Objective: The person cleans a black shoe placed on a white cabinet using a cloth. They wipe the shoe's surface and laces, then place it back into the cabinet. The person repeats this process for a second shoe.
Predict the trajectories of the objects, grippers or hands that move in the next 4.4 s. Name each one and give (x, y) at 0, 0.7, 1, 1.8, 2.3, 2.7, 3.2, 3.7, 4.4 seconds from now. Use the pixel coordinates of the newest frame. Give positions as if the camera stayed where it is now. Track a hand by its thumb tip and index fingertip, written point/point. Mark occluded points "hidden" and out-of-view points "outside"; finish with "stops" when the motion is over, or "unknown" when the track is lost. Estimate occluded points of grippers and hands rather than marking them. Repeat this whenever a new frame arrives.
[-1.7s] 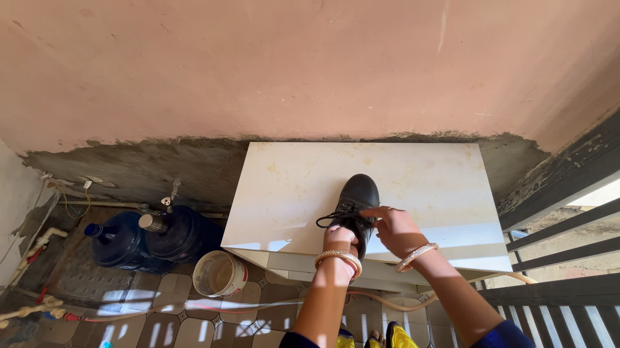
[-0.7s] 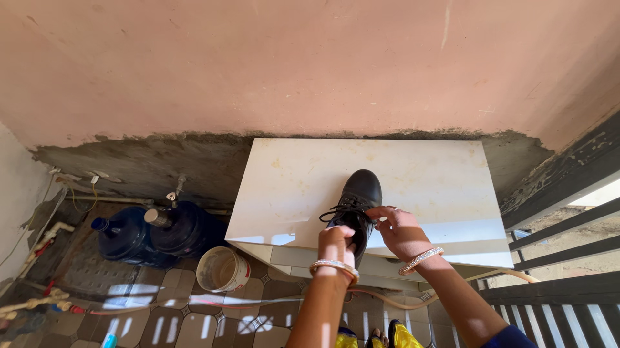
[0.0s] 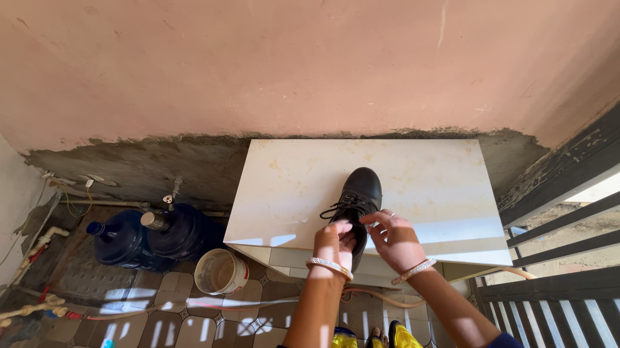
left hand: (346, 224)/(348, 217) (357, 208)/(359, 210) (354, 218)/(341, 212) (343, 225)/(337, 189) (350, 211)/(351, 197) (353, 211)/(350, 205) (354, 211)/(352, 205) (353, 212)/(354, 200) (353, 217)/(352, 210)
right hand: (373, 228)/(363, 221) (371, 233)/(360, 228) (373, 236)/(360, 232) (359, 235)/(368, 215) (370, 232)/(380, 201) (352, 247)/(351, 221) (341, 245)/(343, 228) (332, 241)/(341, 227) (337, 246)/(347, 227)

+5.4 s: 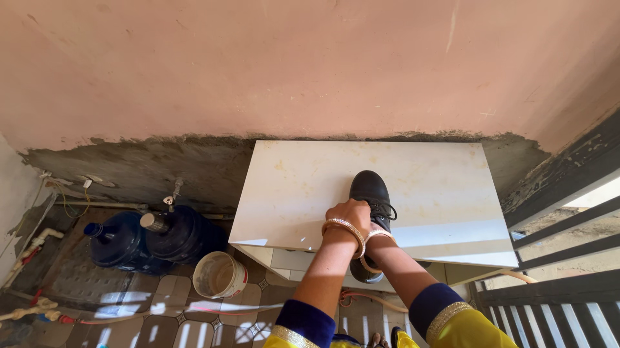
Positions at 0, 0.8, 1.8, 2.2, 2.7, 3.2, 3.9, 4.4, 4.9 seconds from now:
left hand: (362, 221)/(359, 217) (363, 220)/(362, 213) (360, 220)/(364, 203) (353, 232)/(344, 220) (358, 217)/(351, 198) (356, 223)/(348, 218) (356, 219)/(346, 201) (364, 246)/(323, 223) (364, 247)/(355, 221)
right hand: (346, 242)/(356, 236) (349, 244)/(353, 241) (371, 248)/(373, 230) (373, 230)/(378, 195) (377, 225)/(377, 200) (371, 227)/(379, 205) (374, 224)/(379, 203) (387, 237)/(397, 221) (372, 242)/(383, 216)

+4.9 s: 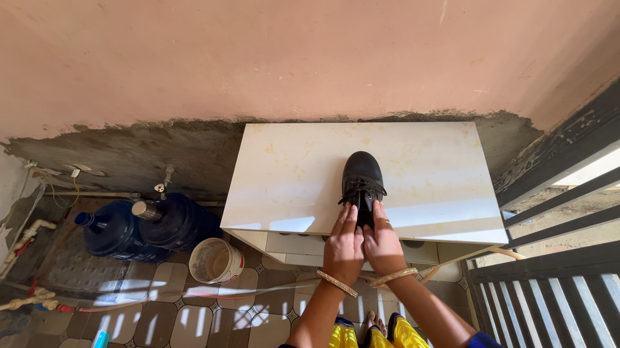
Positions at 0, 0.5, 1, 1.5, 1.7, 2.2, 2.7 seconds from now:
black lace-up shoe: (362, 199) (360, 205) (341, 245) outside (326, 345) (341, 293) (346, 257)
left hand: (359, 229)/(350, 204) (344, 216)/(315, 204) (317, 270)/(314, 247) outside/(284, 347) outside/(290, 346) (318, 311)/(313, 289) (331, 271)/(328, 259)
right hand: (368, 225)/(378, 198) (377, 208)/(401, 200) (338, 272)/(362, 253) outside outside (341, 320)/(354, 302) (351, 294)/(359, 278)

